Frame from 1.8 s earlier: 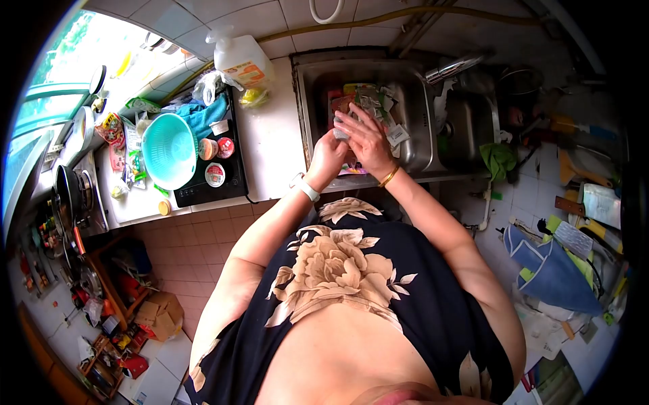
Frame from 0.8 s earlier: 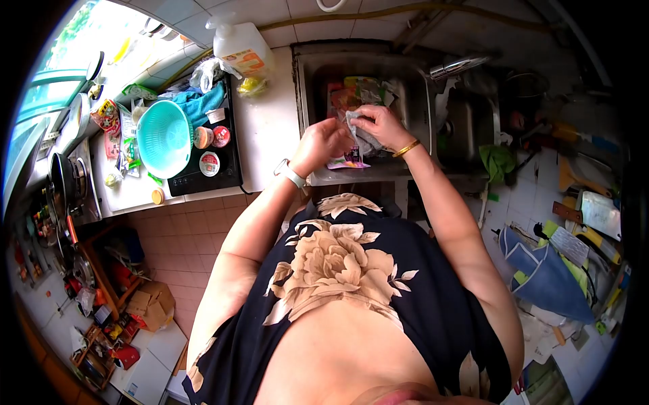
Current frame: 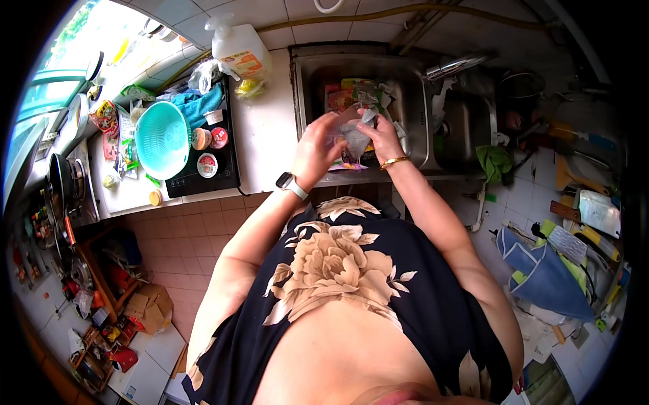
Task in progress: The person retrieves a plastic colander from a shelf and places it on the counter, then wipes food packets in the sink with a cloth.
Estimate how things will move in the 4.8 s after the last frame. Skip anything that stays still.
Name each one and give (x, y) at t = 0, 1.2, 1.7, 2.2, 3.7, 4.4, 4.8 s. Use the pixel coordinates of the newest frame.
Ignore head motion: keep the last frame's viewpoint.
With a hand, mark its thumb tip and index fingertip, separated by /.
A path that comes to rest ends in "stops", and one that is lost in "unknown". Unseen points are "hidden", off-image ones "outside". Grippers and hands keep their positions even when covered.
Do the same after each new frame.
grey wiping cloth: (357, 137) (346, 157) (355, 131) (363, 122) (353, 127) (381, 127) (394, 142)
small translucent packet: (342, 126) (337, 139) (344, 133) (348, 139) hidden (370, 125) (379, 130)
left hand: (341, 140)/(339, 123) (333, 134)/(338, 133) (337, 136)/(342, 134) (338, 140)/(343, 138) (342, 126)/(354, 126) (362, 125)/(369, 121) (362, 117)/(373, 122)
right hand: (359, 124)/(358, 113) (344, 137)/(340, 132) (356, 118)/(355, 115) (362, 112)/(367, 114) (355, 148)/(350, 127) (381, 126)/(378, 115) (395, 135)/(395, 133)

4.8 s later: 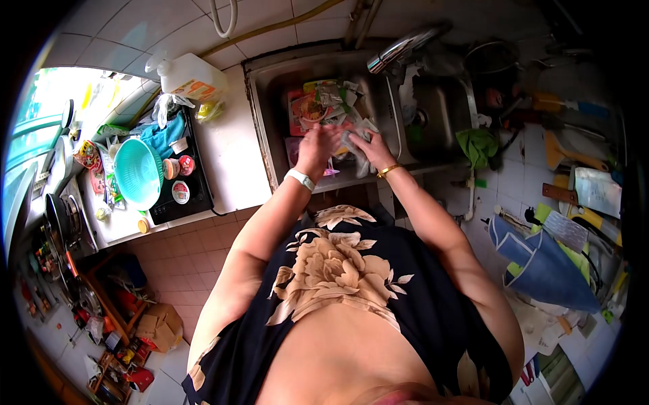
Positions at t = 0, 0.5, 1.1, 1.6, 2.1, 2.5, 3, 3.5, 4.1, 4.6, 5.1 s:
grey wiping cloth: (357, 144) (425, 158) (355, 129) (355, 131) (358, 148) (391, 227) (344, 201) (373, 152) (370, 146) (367, 141) (385, 112)
silver foil packet: hidden (330, 94) (330, 94) (339, 102) (350, 114) (397, 203) hidden hidden hidden hidden hidden
small green packet: hidden hidden hidden hidden hidden (335, 102) (335, 102) (335, 102) (327, 108) (354, 118) (371, 104)
left hand: (317, 124)/(332, 127) (309, 145)/(319, 141) (312, 143)/(316, 139) (305, 140)/(310, 136) (343, 121)/(343, 120) (310, 143)/(313, 139) (304, 145)/(306, 140) (310, 143)/(313, 138) (323, 113)/(323, 111) (351, 120)/(355, 115) (364, 124)/(366, 115)
right hand: (356, 136)/(357, 133) (432, 139)/(432, 148) (345, 107)/(346, 97) (339, 99)/(338, 98) (358, 124)/(357, 123) (397, 209)/(396, 209) (349, 191)/(355, 191) (378, 132)/(378, 131) (337, 112)/(338, 113) (361, 124)/(358, 119) (368, 131)/(365, 114)

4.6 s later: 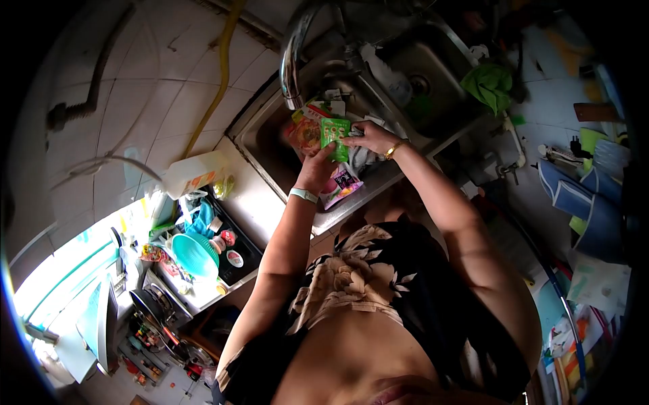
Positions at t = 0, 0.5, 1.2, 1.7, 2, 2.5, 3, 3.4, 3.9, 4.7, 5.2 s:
grey wiping cloth: (361, 152) (346, 126) (326, 113) (327, 120) (336, 114) (321, 122) (363, 121) (428, 100) (444, 109) (379, 120) (369, 124)
small green packet: (335, 139) (330, 126) (335, 136) (322, 150) (334, 141) (345, 136) (355, 131) (414, 102) (426, 100) stops
small white sachet: (372, 127) (372, 127) (372, 127) (372, 127) (372, 127) (372, 127) (372, 127) (372, 127) (375, 121) (360, 116) (355, 118)
left hand: (332, 143)/(335, 134) (340, 145)/(340, 133) (333, 137)/(334, 128) (328, 144)/(334, 148) (331, 140)/(336, 127) (319, 133)/(336, 120) (374, 135)/(371, 129) (380, 146)/(376, 141) (378, 130)/(372, 120) (375, 130)/(376, 123) (365, 134)/(368, 126)
right hand: (344, 141)/(343, 134) (340, 157)/(328, 142) (334, 120)/(328, 111) (327, 131)/(321, 127) (331, 121)/(333, 110) (341, 147)/(331, 131) (370, 127)/(367, 111) (425, 104)/(427, 101) (448, 112)/(448, 99) (395, 131)/(390, 122) (367, 116)/(366, 107)

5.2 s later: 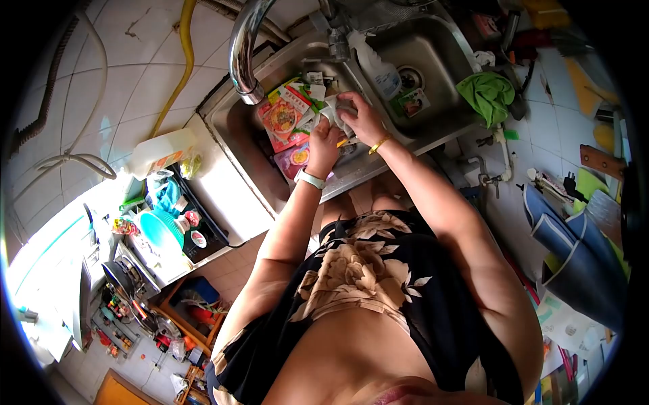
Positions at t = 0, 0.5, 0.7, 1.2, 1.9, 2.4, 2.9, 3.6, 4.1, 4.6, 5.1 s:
grey wiping cloth: (344, 117) (340, 126) (344, 124) (362, 132) (417, 120) (421, 99) (362, 124) (405, 113) (422, 117) (421, 121) (433, 111)
small white sachet: (330, 109) (328, 114) (344, 109) (381, 101) (423, 93) (411, 72) stops
white printed sachet: hidden hidden hidden hidden (363, 122) (357, 124) (349, 117) (423, 93) (419, 100) stops
left hand: (339, 127)/(343, 119) (335, 134)/(336, 127) (345, 143)/(346, 139) (353, 130)/(352, 124) (364, 130)/(361, 118) (358, 123)/(364, 118) (359, 123)/(361, 124) (359, 126)/(358, 125) (351, 190)/(347, 168) (345, 193)/(339, 179) (354, 194)/(340, 183)
right hand: (343, 109)/(344, 99) (334, 123)/(339, 105) (339, 117)/(342, 105) (365, 127)/(365, 115) (424, 106)/(425, 108) (427, 112)/(426, 106) (362, 109)/(362, 110) (416, 95)/(417, 101) (432, 106)/(436, 100) (425, 110)/(435, 107) (447, 110)/(441, 96)

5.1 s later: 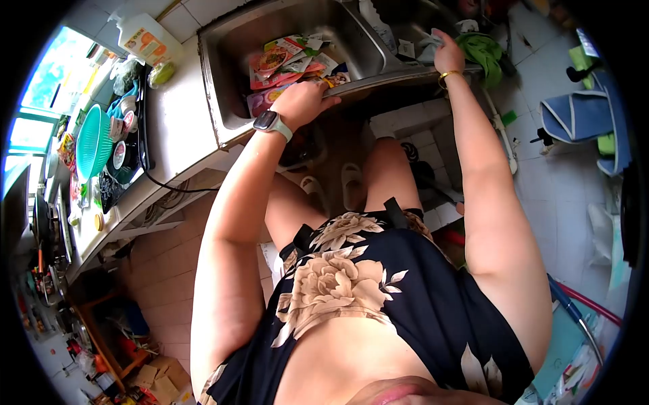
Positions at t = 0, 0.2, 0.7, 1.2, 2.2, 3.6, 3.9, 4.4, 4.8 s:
grey wiping cloth: (430, 49) (431, 47) (429, 56) (422, 58) (321, 21) (326, 43) (270, 22) (299, 23) (414, 14)
red seasoning packet: (274, 58) (274, 58) (274, 58) (284, 50) (273, 50) (289, 33) (271, 25) (272, 21) (390, 15)
left hand: (340, 100)/(323, 93) (342, 100)/(324, 93) (342, 99)/(327, 89) (286, 66)/(279, 51) (265, 38)/(268, 42) (288, 62)/(278, 32) (262, 30)/(274, 29) (264, 26)/(273, 21) (289, 61)/(288, 57)
right hand: (443, 45)/(435, 30) (445, 44)/(439, 30) (436, 49)/(426, 48) (432, 49)/(426, 46) (334, 8)/(324, 3) (298, 19)/(296, 23) (277, 28)/(273, 16) (285, 27)/(295, 13) (401, 16)/(399, 8)

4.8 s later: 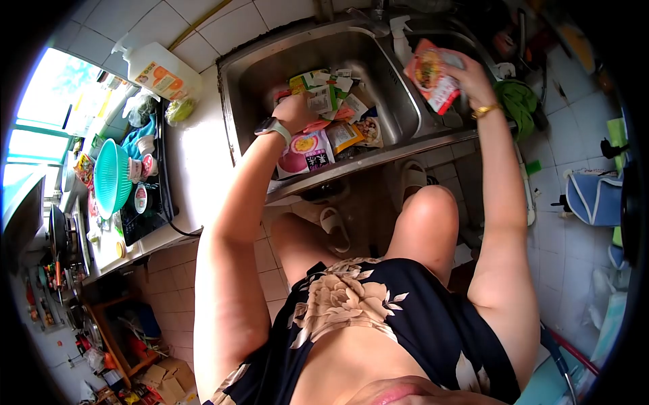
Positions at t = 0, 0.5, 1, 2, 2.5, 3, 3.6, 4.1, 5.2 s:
grey wiping cloth: (455, 66) (453, 70) (355, 75) (377, 85) (383, 104) (351, 58) (363, 84) (330, 91) (313, 69)
red seasoning packet: (434, 77) (447, 109) stops
white and green pouch: (318, 99) (322, 102) (306, 88) (319, 88) (312, 83) (319, 84) (312, 91) (298, 76) (295, 89)
left hand: (317, 106)/(315, 101) (307, 99)/(305, 96) (286, 77)/(299, 79) (292, 90)/(296, 86) (288, 93)/(294, 89) (307, 99)/(292, 85) (312, 93)/(294, 78) (313, 89)/(304, 72) (260, 78)/(306, 63)
right hand: (442, 68)/(439, 55) (448, 67)/(445, 57) (351, 46)/(339, 42) (353, 67)/(354, 63) (350, 78)/(351, 75) (340, 63)/(341, 57) (329, 65)/(330, 61) (313, 50)/(307, 57) (309, 84)/(301, 63)

